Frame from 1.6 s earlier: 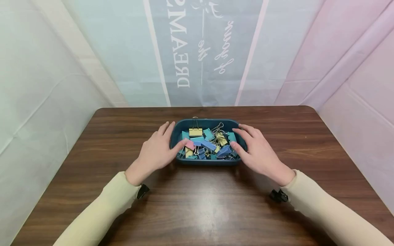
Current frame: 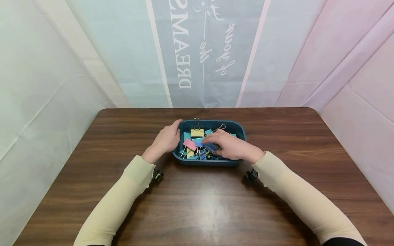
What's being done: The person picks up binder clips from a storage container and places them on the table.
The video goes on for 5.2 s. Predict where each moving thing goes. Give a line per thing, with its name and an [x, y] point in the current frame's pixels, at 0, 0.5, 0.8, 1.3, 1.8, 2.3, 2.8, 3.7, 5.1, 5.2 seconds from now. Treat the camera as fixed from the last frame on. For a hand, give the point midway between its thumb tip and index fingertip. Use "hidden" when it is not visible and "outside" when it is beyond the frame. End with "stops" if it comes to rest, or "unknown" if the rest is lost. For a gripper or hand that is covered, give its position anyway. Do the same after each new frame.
large blue binder clip: [210, 146] [209, 144] [208, 138] [224, 125] [252, 125] [254, 140] stops
right hand: [211, 149] [210, 145] [210, 139] [227, 125] [256, 126] [258, 139] [259, 140] [241, 130] [201, 145] [201, 145]

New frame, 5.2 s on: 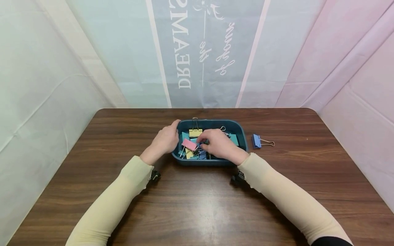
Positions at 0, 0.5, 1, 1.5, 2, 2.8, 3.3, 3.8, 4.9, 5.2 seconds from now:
small blue binder clip: [200, 146] [207, 141] [239, 128] [269, 135] [273, 142] stops
right hand: [201, 145] [208, 140] [243, 125] [274, 133] [277, 139] [275, 130] [245, 129] [215, 141] [205, 152] [206, 152]

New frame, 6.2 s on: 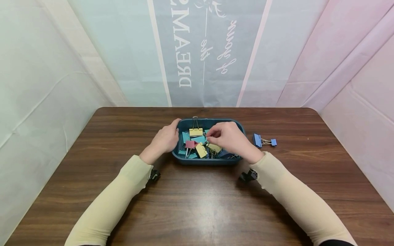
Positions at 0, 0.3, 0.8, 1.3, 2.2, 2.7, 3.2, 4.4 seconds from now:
yellow binder clip: [201, 150] [206, 147] [229, 140] [257, 136] [264, 140] stops
right hand: [210, 139] [218, 136] [246, 130] [275, 126] [283, 137] [286, 137] [276, 127] [212, 153]

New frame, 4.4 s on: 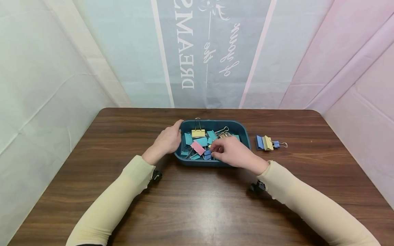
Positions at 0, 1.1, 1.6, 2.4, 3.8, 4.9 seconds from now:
medium blue binder clip: [207, 155] [211, 147] [237, 139] [278, 141] [285, 149] [285, 149]
right hand: [214, 155] [223, 142] [251, 134] [295, 137] [272, 127] [204, 155]

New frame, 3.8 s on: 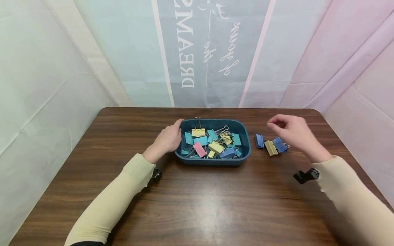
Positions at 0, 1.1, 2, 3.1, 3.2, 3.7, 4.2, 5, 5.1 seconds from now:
pink binder clip: [199, 150] [201, 151] [205, 145] [278, 135] [282, 136] [281, 139] stops
right hand: [272, 126] [204, 154] [208, 147] [283, 136] [287, 138] [286, 142] [290, 133] [234, 133] [225, 135]

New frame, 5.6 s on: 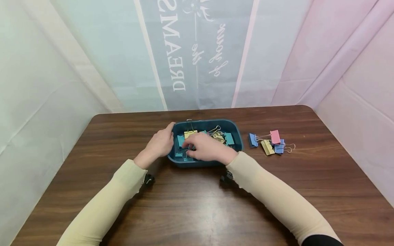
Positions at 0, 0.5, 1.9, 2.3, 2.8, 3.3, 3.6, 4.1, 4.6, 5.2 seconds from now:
small teal binder clip: [179, 154] [179, 154] [181, 156] [182, 154] [198, 141] [243, 130] [259, 136] [260, 142] [259, 152] hidden
right hand: [187, 151] [180, 158] [181, 158] [183, 154] [200, 140] [247, 130] [264, 135] [265, 140] [261, 139] [224, 143]

